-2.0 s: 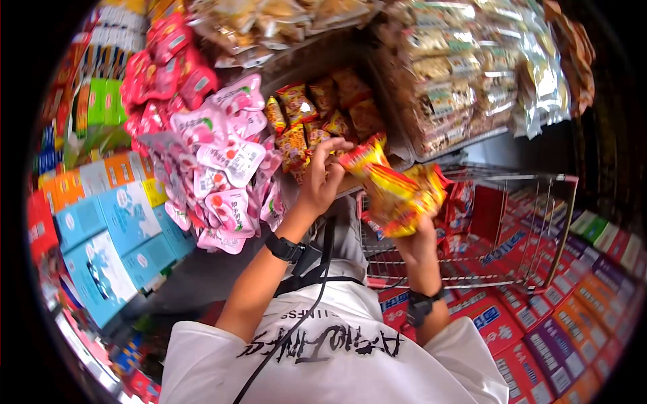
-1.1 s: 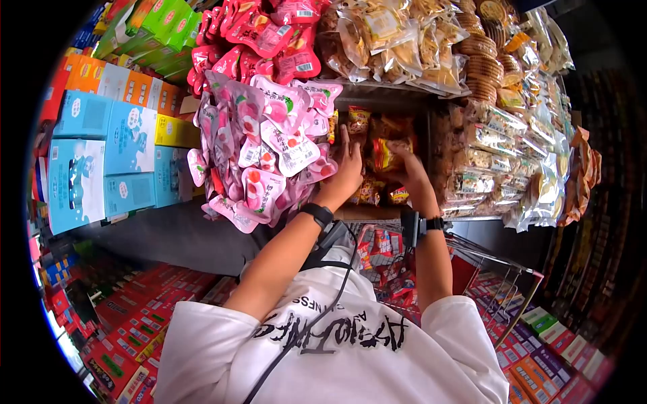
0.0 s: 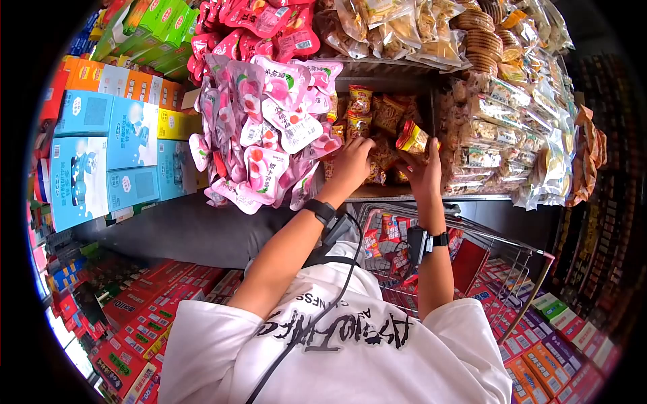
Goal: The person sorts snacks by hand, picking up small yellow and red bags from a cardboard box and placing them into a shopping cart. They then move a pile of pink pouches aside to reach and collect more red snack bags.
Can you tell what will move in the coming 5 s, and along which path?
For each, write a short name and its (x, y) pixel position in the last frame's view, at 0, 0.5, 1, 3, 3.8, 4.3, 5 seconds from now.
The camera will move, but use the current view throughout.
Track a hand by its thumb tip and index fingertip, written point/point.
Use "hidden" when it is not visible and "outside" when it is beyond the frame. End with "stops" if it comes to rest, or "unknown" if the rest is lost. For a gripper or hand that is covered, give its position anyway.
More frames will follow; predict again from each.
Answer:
bunch of yellow snack bags: (407, 139) (409, 132) (398, 146) (389, 150) stops
red and blue snack bag: hidden hidden hidden hidden (465, 247) (465, 247) (445, 235)
left hand: (365, 159)/(371, 147) (383, 163)/(381, 142) (384, 165)/(384, 148) (185, 225)/(181, 213) (411, 297)/(410, 284) (415, 261)/(420, 247) (378, 239)/(379, 221)
right hand: (437, 139)/(416, 139) (427, 140)/(424, 136) (424, 165)/(432, 149) unknown

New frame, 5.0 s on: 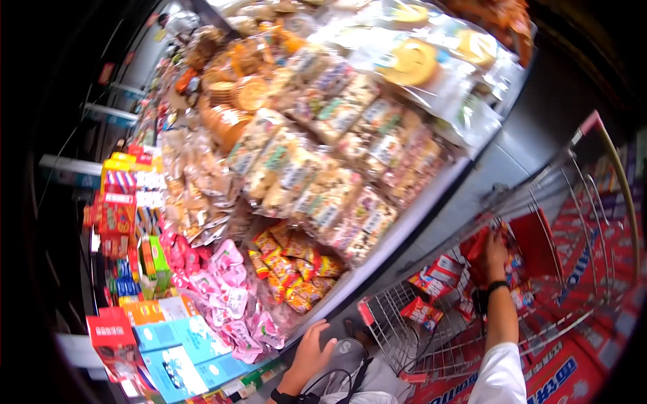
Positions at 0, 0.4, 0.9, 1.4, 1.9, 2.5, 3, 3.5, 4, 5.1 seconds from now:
red and blue snack bag: (479, 247) (467, 285) (246, 359) (218, 310) (216, 311) (234, 275) (222, 273) stops
red and blue snack bag: hidden (477, 285) (290, 372) (234, 339) (248, 321) (256, 302) (255, 290) (269, 263) (260, 246) (266, 231)
bunch of pink pouches: (231, 301) (231, 301) (231, 301) (231, 301) (231, 301) (231, 301) (231, 301) (229, 291) stops
left hand: (336, 341)/(327, 326) (317, 347)/(306, 329) (292, 376)/(263, 341) (235, 319)/(241, 309) (229, 313)/(236, 306) (259, 280)/(240, 266) (242, 305)/(249, 293) (235, 307)/(238, 294) (233, 303)/(231, 292) (234, 303)/(236, 290)
right hand: (484, 251)/(494, 230) (461, 286)/(477, 267) (260, 369)/(277, 339) (213, 336)/(219, 315) (231, 317)/(236, 306) (237, 292)/(241, 290) (238, 284)/(242, 279) (251, 265)/(256, 247) (247, 243)/(255, 238) (267, 296)/(263, 271)

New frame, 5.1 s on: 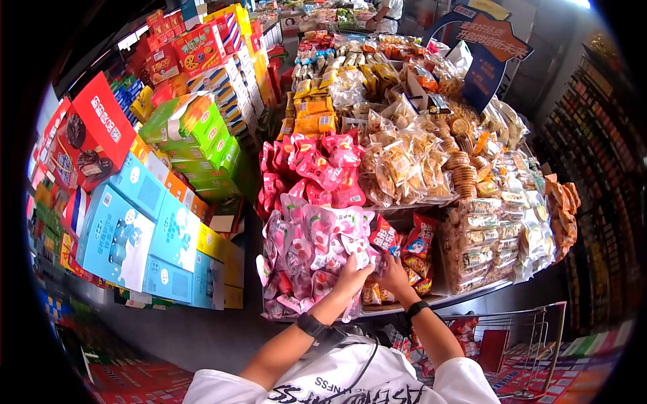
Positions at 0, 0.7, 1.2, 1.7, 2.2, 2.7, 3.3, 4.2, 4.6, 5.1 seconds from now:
bunch of pink pouches: (357, 249) (344, 238) (357, 230) (347, 230) (336, 228) (334, 230) (335, 237) (350, 234) (372, 248) (360, 288)
left hand: (372, 265)/(354, 252) (368, 262)/(356, 250) (369, 262)/(352, 252) (294, 249)/(283, 234) (273, 249)/(263, 241) (269, 248)/(260, 237) (241, 245)/(251, 243) (250, 253)/(258, 251) (249, 252)/(250, 246) (307, 286)/(302, 265)
right hand: (372, 275)/(385, 256) (390, 271)/(386, 274) (383, 222)/(365, 225) (364, 227)/(361, 230) (358, 235)/(361, 240) (363, 235)/(359, 236) (369, 241)/(370, 236) (385, 238)/(387, 232) (411, 255)/(410, 244) (388, 300)/(386, 286)

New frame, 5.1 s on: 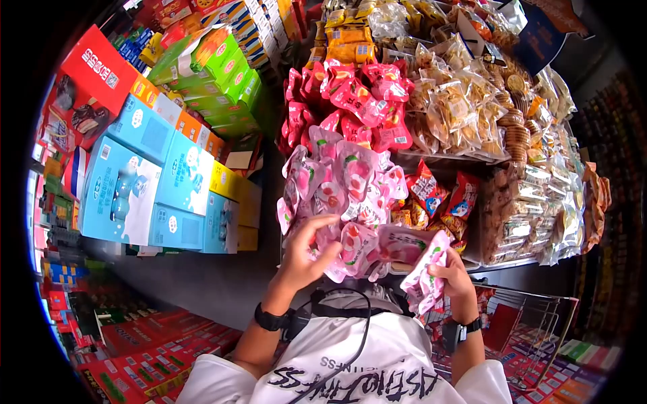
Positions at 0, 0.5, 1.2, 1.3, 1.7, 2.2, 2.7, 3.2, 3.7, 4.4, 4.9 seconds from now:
bunch of pink pouches: (425, 269) (376, 255) (401, 250) (406, 248) (421, 260) (414, 257) (410, 257) (412, 259) (412, 257) (311, 205) (310, 207)
pink peach pouch: (284, 214) (284, 214) (281, 244) (268, 239) (267, 231) (280, 238) (286, 239) (286, 239) (291, 237) (290, 218) hidden
left hand: (339, 246)/(335, 219) (339, 249)/(339, 233) (274, 261)/(265, 244) (264, 255)/(254, 241) (266, 242)/(251, 231) (279, 246)/(270, 242) (278, 249)/(269, 244) (279, 253)/(275, 240) (282, 256)/(274, 238) (278, 239)/(273, 219) (284, 234)/(274, 210)
right hand: (429, 268)/(428, 250) (380, 260)/(375, 245) (407, 241)/(398, 237) (411, 241)/(402, 235) (429, 252)/(421, 243) (420, 251)/(413, 242) (414, 251)/(409, 241) (414, 252)/(410, 242) (415, 248)/(410, 240) (300, 200)/(318, 192) (295, 215)/(307, 202)

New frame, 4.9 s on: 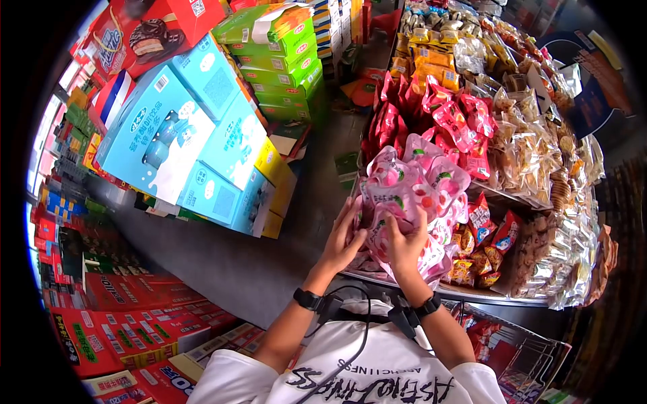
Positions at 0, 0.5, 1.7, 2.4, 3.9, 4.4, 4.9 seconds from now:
bunch of pink pouches: (392, 210) (394, 219) (399, 226) (402, 216) (378, 222) stops
pink peach pouch: (384, 169) (384, 169) (384, 169) (384, 169) (361, 167) (371, 170) (344, 163)
left hand: (364, 231)/(356, 205) (369, 201)/(365, 176) (363, 201)/(369, 196) (362, 174)/(361, 162) (345, 166)/(347, 163) (356, 165)/(358, 162) (327, 164)/(328, 162)
right hand: (390, 214)/(404, 205) (391, 219)/(413, 202) (391, 236)/(414, 230) (365, 230)/(382, 226) (442, 180)/(466, 174) (444, 179)/(467, 172) (448, 180)/(466, 173)

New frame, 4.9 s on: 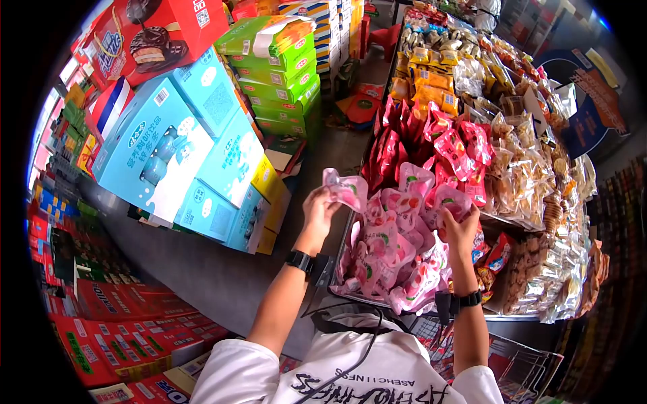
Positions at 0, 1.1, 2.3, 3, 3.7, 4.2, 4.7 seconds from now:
pink peach pouch: (346, 190) (350, 202) (364, 203) hidden hidden hidden hidden
pink peach pouch: (449, 206) (420, 193) (402, 189) (397, 201) (369, 200) (359, 209) (361, 201)
left hand: (329, 189)/(329, 187) (354, 207)/(354, 216) (362, 208)/(358, 210) (358, 208)/(359, 200) (356, 208)/(361, 205) (353, 213)/(362, 209) (354, 193)/(369, 194)
right hand: (446, 209)/(464, 201) (425, 209)/(430, 199) (393, 195)/(404, 172) (395, 206)/(407, 184) (368, 205)/(369, 187) (361, 213)/(361, 200) (362, 209)/(361, 191)

